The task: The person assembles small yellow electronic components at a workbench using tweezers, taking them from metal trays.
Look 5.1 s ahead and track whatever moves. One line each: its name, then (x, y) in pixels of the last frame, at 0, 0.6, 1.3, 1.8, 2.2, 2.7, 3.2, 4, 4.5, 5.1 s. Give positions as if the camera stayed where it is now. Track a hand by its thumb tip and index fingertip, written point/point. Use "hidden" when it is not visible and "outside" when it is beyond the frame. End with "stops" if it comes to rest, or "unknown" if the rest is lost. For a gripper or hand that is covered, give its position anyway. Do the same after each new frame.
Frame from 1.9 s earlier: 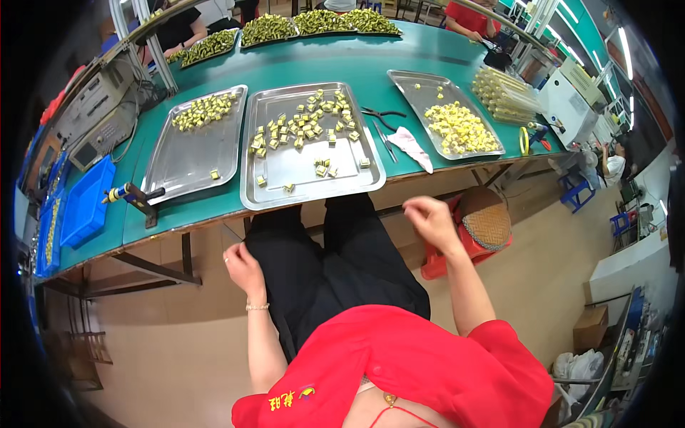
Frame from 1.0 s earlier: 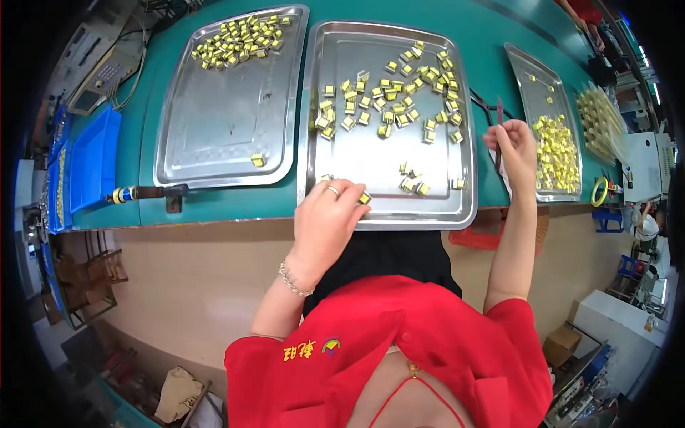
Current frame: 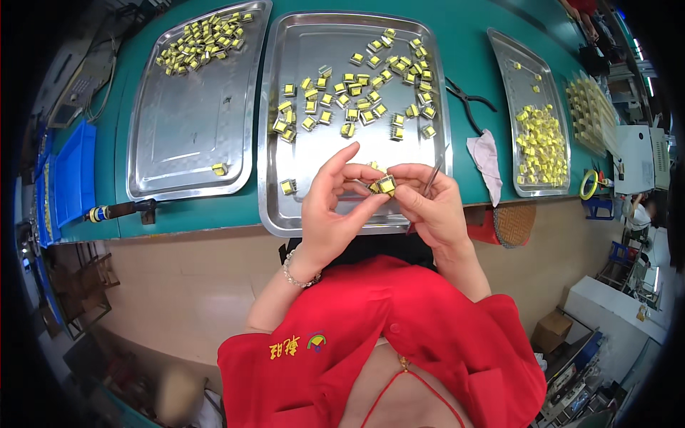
metal tweezers: (428, 187) (432, 183) (423, 185) (426, 186) (427, 237) (423, 210) (445, 152) (432, 182) (430, 181) (427, 203)
small yellow transformer: (385, 185) (386, 184) (379, 183) (375, 183) (357, 185) (337, 169) (343, 179) (359, 197) (354, 196) (352, 217)
small yellow transformer: (432, 175) (432, 175) (432, 175) (432, 175) (432, 175) (432, 175) (427, 154) (389, 185) (387, 184) (387, 205)
left hand: (381, 199)/(356, 145) (377, 196)/(354, 146) (361, 175)/(388, 177) (367, 184)/(381, 167) (356, 197)/(359, 171) (331, 176)/(335, 156) (326, 173)/(346, 159) (381, 192)/(387, 173) (379, 191)/(381, 174) (377, 213)/(376, 193)
right hand: (398, 188)/(391, 168) (394, 191)/(394, 170) (386, 195)/(390, 168) (393, 198)/(400, 175) (419, 236)/(421, 221) (423, 208)/(424, 196) (429, 164)/(435, 147) (396, 201)/(398, 175) (394, 200)/(396, 174) (392, 220)/(397, 194)

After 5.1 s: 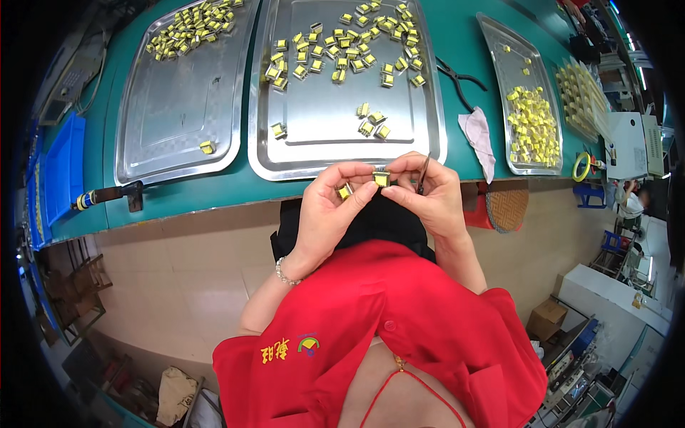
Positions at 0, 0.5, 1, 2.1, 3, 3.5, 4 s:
metal tweezers: (423, 174) (421, 186) (419, 190) (414, 185) (404, 189) (415, 187) (396, 132)
small yellow transformer: (345, 192) (344, 207) (343, 210) hidden hidden (351, 199) hidden
small yellow transformer: (381, 179) (383, 201) (380, 201) (372, 196) (378, 196) (380, 194) (344, 201)
left hand: (371, 187)/(369, 167) (374, 203)/(370, 184) (372, 208)/(371, 189) (359, 195)/(381, 183) (369, 201)/(383, 185) (376, 209)/(380, 181) (341, 186)/(359, 173)
right hand: (387, 195)/(390, 167) (387, 208)/(390, 182) (386, 211)/(388, 187) (397, 193)/(396, 174) (411, 192)/(407, 179) (399, 202)/(396, 182) (388, 150)/(397, 135)

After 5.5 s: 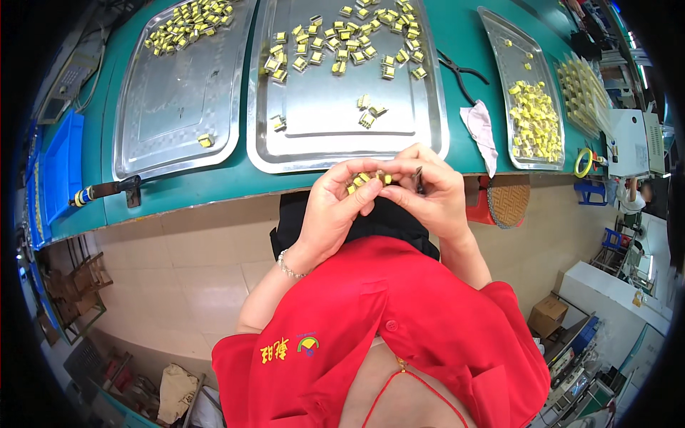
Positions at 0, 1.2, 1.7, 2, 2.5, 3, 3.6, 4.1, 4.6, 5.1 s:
metal tweezers: (420, 180) (420, 178) (434, 143) (390, 109) (426, 161) (428, 164) (422, 169) (423, 168) (420, 165) (420, 139)
small yellow transformer: (352, 189) (354, 193) (344, 189) (331, 201) hidden hidden hidden hidden hidden hidden
small yellow transformer: (362, 179) (363, 185) (352, 179) (341, 188) hidden hidden hidden hidden hidden hidden
small yellow transformer: (385, 179) (378, 181) (366, 170) (347, 175) hidden hidden hidden hidden hidden hidden
small yellow transformer: (377, 110) (377, 110) (377, 110) (379, 110) (391, 163) (388, 168) (378, 167) (380, 171) (376, 169) (348, 167)
left hand: (374, 179)/(380, 165) (377, 196)/(381, 165) (369, 186)/(370, 158) (330, 168)/(355, 165) (375, 167)/(384, 150) (380, 181)/(383, 156) (363, 167)/(380, 155) (365, 170)/(382, 156) (375, 185)/(376, 158) (346, 170)/(354, 142)
right hand: (384, 192)/(386, 162) (389, 187)/(391, 176) (413, 148)/(417, 125) (384, 122)/(386, 100) (397, 180)/(392, 153) (394, 183)/(395, 159) (386, 185)/(387, 152) (390, 182)/(389, 157) (386, 180)/(389, 159) (395, 157)/(400, 130)

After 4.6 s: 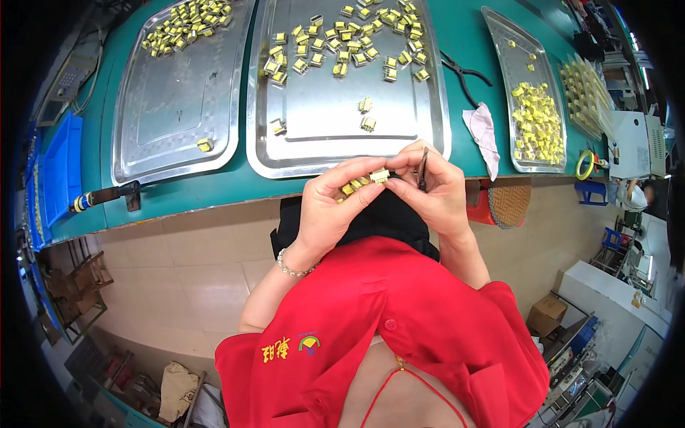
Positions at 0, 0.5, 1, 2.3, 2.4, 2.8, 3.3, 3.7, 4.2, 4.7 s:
metal tweezers: (423, 170) (422, 142) (421, 152) (424, 174) (425, 176) (427, 174) (438, 164) (445, 154) (377, 102) (423, 161)
small yellow transformer: (379, 175) (351, 173) hidden hidden hidden hidden hidden hidden hidden hidden
small yellow transformer: (368, 124) (368, 124) (388, 160) (382, 178) (382, 178) (383, 177) (229, 121) hidden hidden hidden
small yellow transformer: (365, 106) (365, 106) (365, 106) (365, 106) (365, 106) (365, 106) (365, 106) (365, 106) (367, 109) (377, 168)
left hand: (377, 189)/(378, 162) (347, 174)/(356, 146) (376, 184)/(376, 149) (365, 177)/(381, 161) (365, 179)/(381, 162) (366, 177)/(384, 164) (240, 126)/(229, 110) (201, 136)/(198, 118) (263, 159)/(264, 137) (363, 174)/(370, 152)
right hand: (388, 185)/(391, 163) (397, 161)/(402, 133) (400, 167)/(400, 161) (387, 188)/(389, 154) (387, 189)/(391, 159) (389, 188)/(392, 162) (409, 172)/(408, 154) (415, 161)/(414, 147) (370, 118)/(368, 96) (391, 180)/(386, 153)

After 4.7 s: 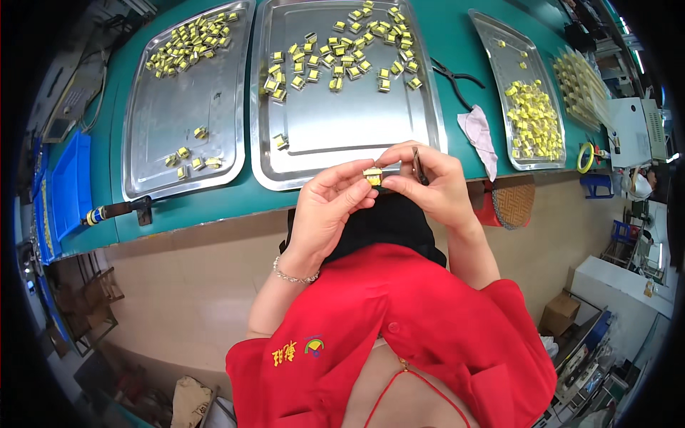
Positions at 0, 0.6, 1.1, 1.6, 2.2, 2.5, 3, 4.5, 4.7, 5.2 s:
metal tweezers: (418, 167) (423, 179) (399, 186) (399, 187) (398, 194) (422, 176) (411, 186) (425, 151) (432, 167) (435, 171)
small yellow transformer: (372, 177) (380, 182) (372, 182) (374, 184) (373, 186) (374, 185) (372, 181) (342, 175) (343, 185) (346, 186)
small yellow transformer: (383, 86) (383, 86) (383, 86) (383, 86) (383, 86) (383, 86) (383, 86) (384, 161) (383, 171) (382, 169)
left hand: (361, 183)/(367, 162) (367, 187)/(374, 174) (360, 185)/(371, 168) (365, 190)/(372, 170) (362, 191)/(372, 172) (363, 189)/(373, 171) (364, 184)/(376, 167) (384, 178)/(377, 148) (381, 186)/(378, 161) (381, 187)/(380, 153)
right hand: (389, 188)/(383, 161) (389, 195)/(388, 171) (382, 198)/(417, 186) (381, 194)/(420, 190) (383, 198)/(415, 193) (391, 196)/(394, 173) (379, 196)/(379, 171) (399, 152)/(391, 163) (401, 173)/(392, 159) (394, 182)/(392, 156)

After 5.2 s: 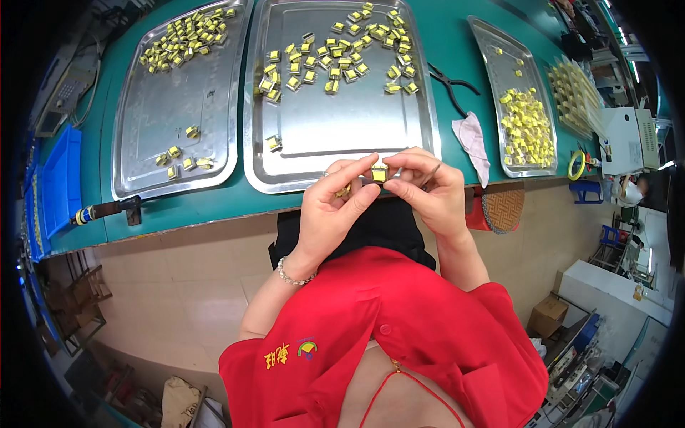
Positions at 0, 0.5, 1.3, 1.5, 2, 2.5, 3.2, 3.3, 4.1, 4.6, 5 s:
metal tweezers: (430, 177) (424, 180) (429, 111) (421, 152) (429, 176) (423, 166) (396, 170) (409, 151) (417, 175) (423, 110) (418, 112)
small yellow transformer: (411, 88) (411, 88) (402, 112) (390, 164) (385, 182) (377, 175) (378, 177) (378, 178) (374, 181) (358, 171) hidden
small yellow transformer: (393, 88) (393, 88) (393, 88) (393, 88) (393, 88) (393, 88) (393, 88) (393, 88) (393, 88) (393, 88) (390, 119)
left hand: (375, 191)/(375, 158) (361, 173)/(380, 158) (359, 172)/(367, 162) (381, 185)/(375, 150) (380, 196)/(375, 171) (375, 188)/(371, 165) (373, 191)/(370, 167) (373, 192)/(371, 167) (361, 178)/(381, 165) (346, 169)/(367, 156) (349, 169)/(362, 168)
right hand: (389, 187)/(388, 161) (384, 188)/(388, 161) (410, 115)/(409, 112) (402, 155)/(387, 164) (396, 193)/(394, 166) (410, 172)/(409, 151) (411, 172)/(408, 158) (418, 164)/(415, 147) (387, 189)/(389, 165) (406, 120)/(409, 101) (397, 122)/(391, 110)

